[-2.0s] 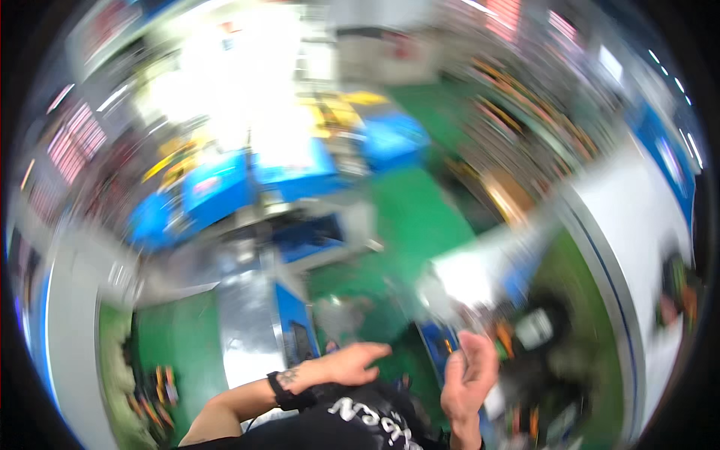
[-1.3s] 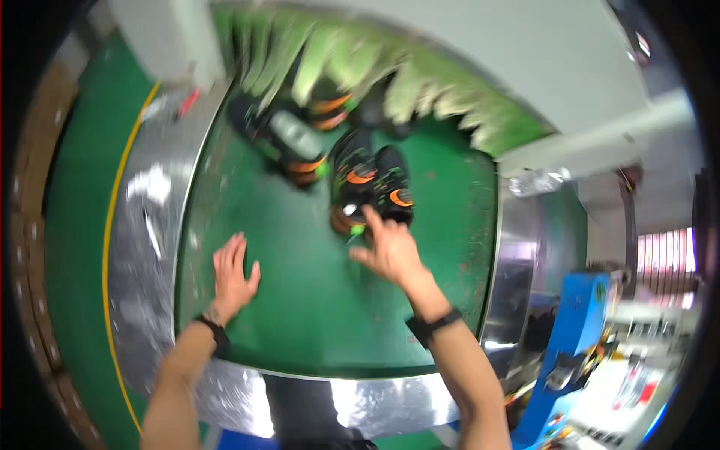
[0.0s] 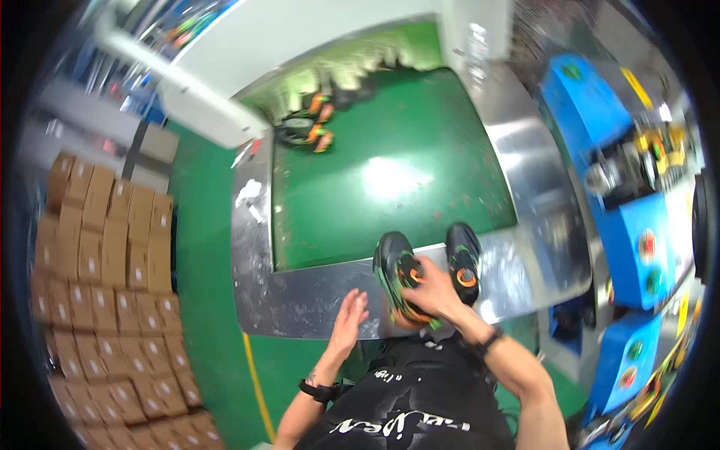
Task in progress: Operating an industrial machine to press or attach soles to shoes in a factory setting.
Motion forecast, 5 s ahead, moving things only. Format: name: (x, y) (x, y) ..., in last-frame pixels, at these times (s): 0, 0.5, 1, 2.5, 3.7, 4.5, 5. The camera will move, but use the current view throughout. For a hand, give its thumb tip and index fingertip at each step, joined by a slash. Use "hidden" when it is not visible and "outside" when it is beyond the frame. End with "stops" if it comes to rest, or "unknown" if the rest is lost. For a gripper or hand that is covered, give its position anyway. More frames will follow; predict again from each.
black sneaker with green and orange trim: (402, 281) (364, 322) (359, 316) (392, 271) (389, 272) (366, 264) (366, 264)
black sneaker with green and orange trim: (462, 262) (462, 262) (462, 262) (462, 262) (462, 262) (418, 308) (385, 320)
left hand: (360, 301)/(361, 290) (282, 297)/(329, 260) (263, 307)/(321, 270) (371, 324)/(369, 269) (386, 317)/(380, 292) (339, 293)/(393, 259) (305, 338)/(334, 283)
right hand: (410, 292)/(417, 259) (399, 373)/(385, 331) (399, 367)/(364, 348) (398, 285)/(428, 254) (391, 308)/(392, 268) (473, 352)/(464, 317) (458, 339)/(432, 319)

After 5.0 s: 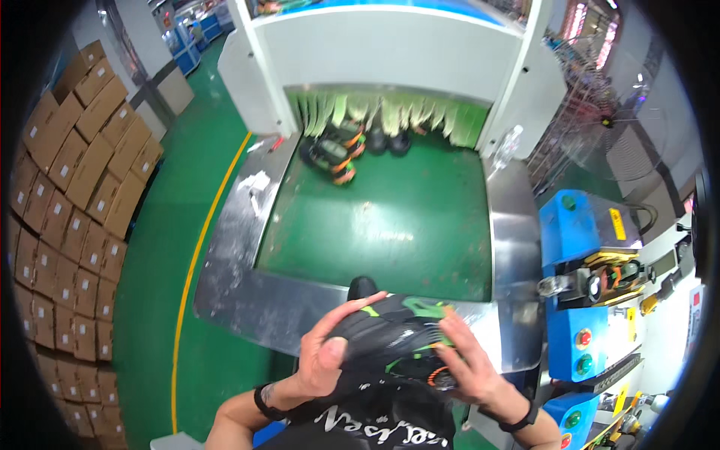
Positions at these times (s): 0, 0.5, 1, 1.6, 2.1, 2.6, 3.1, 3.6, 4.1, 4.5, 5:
black sneaker with green and orange trim: (362, 289) (362, 289) (362, 289) (362, 289) (391, 327) (444, 323) (443, 428) outside hidden hidden hidden
black sneaker with green and orange trim: (394, 341) (409, 338) (418, 357) (427, 326) (446, 346) (490, 360) outside outside hidden hidden hidden
left hand: (338, 340)/(366, 298) (363, 332)/(380, 300) (377, 346)/(390, 325) (372, 372)/(374, 352) (383, 359)/(375, 340) (400, 365)/(421, 338) (402, 431)/(436, 399) outside outside (365, 249)/(364, 238) (314, 222)/(308, 212)
right hand: (440, 371)/(432, 347) (444, 378)/(419, 369) (463, 382)/(438, 368) (427, 355)/(455, 324) (444, 368)/(450, 360) (471, 393)/(473, 386) outside outside outside (452, 350)/(453, 348) (340, 164)/(344, 150)

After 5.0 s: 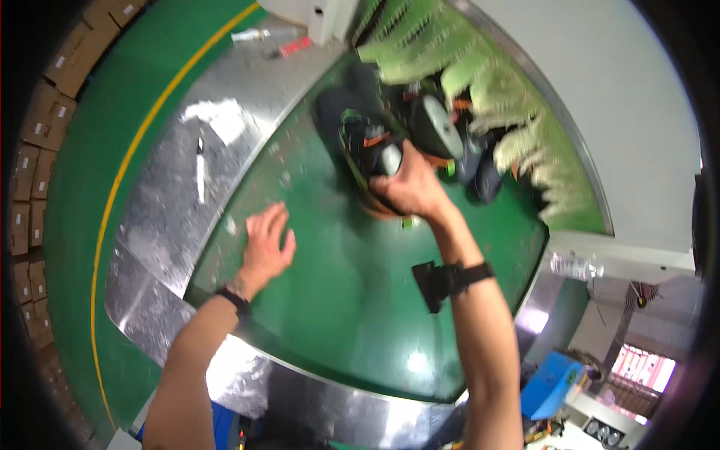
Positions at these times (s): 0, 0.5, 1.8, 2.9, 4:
black sneaker on a green last: (362, 152) (402, 443) outside outside outside
left hand: (286, 234)/(282, 214) (340, 330)/(344, 289) outside outside outside
right hand: (376, 181)/(392, 145) outside/(408, 447) outside outside outside

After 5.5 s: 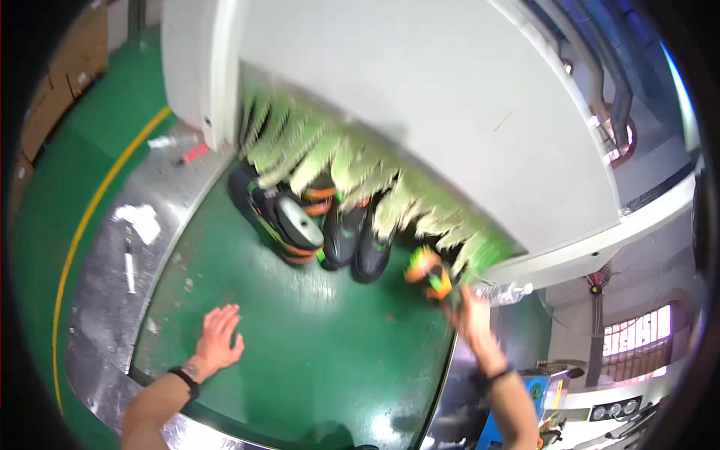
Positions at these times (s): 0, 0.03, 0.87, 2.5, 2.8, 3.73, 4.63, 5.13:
black sneaker on a green last: (432, 276) (438, 294) outside (384, 413) outside (517, 423) (540, 430) (540, 430)
black sneaker on a green last: (535, 429) (535, 429) (535, 429) (543, 436) (539, 434) outside outside outside
left hand: (239, 338)/(237, 316) (240, 339)/(237, 317) outside (365, 442)/(362, 420) outside outside outside/(493, 438) outside
right hand: (448, 303)/(460, 283) (445, 324)/(462, 307) outside (551, 438)/(547, 438) (549, 430)/(548, 429) (532, 415)/(531, 425) (520, 438)/(532, 426) outside

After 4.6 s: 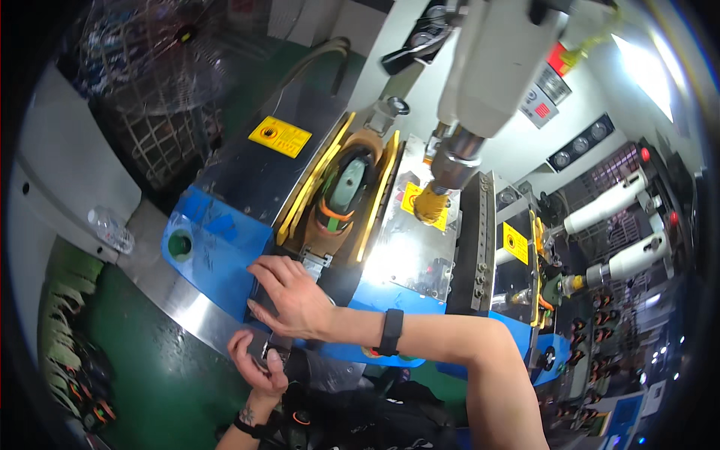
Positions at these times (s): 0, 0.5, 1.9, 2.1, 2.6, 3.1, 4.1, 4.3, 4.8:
black sneaker on a green last: (302, 414) (292, 406) outside outside hidden hidden hidden hidden hidden
black sneaker on a green last: (264, 448) outside outside outside outside outside hidden hidden hidden
left hand: (274, 355)/(248, 334) (306, 433)/(257, 400) outside outside unknown
right hand: (257, 305)/(257, 266) (394, 376)/(395, 342) outside outside unknown

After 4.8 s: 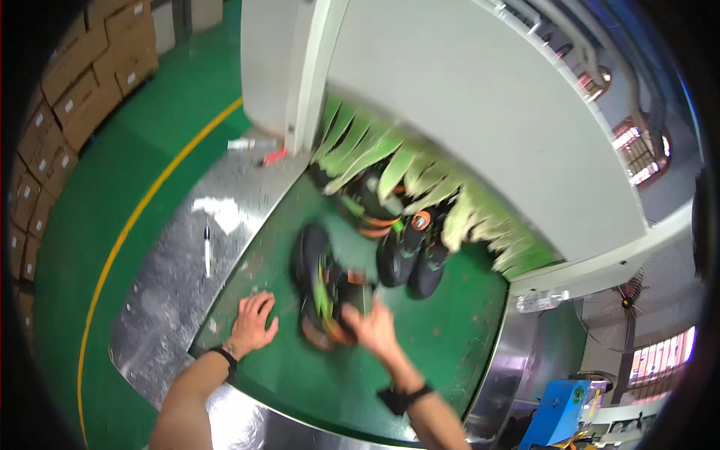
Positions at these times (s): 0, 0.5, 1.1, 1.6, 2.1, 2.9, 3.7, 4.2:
black sneaker on a green last: (326, 287) (387, 434) outside hidden hidden outside outside hidden
left hand: (274, 321)/(272, 299) outside/(381, 416) unknown
right hand: (346, 308)/(363, 297) outside unknown

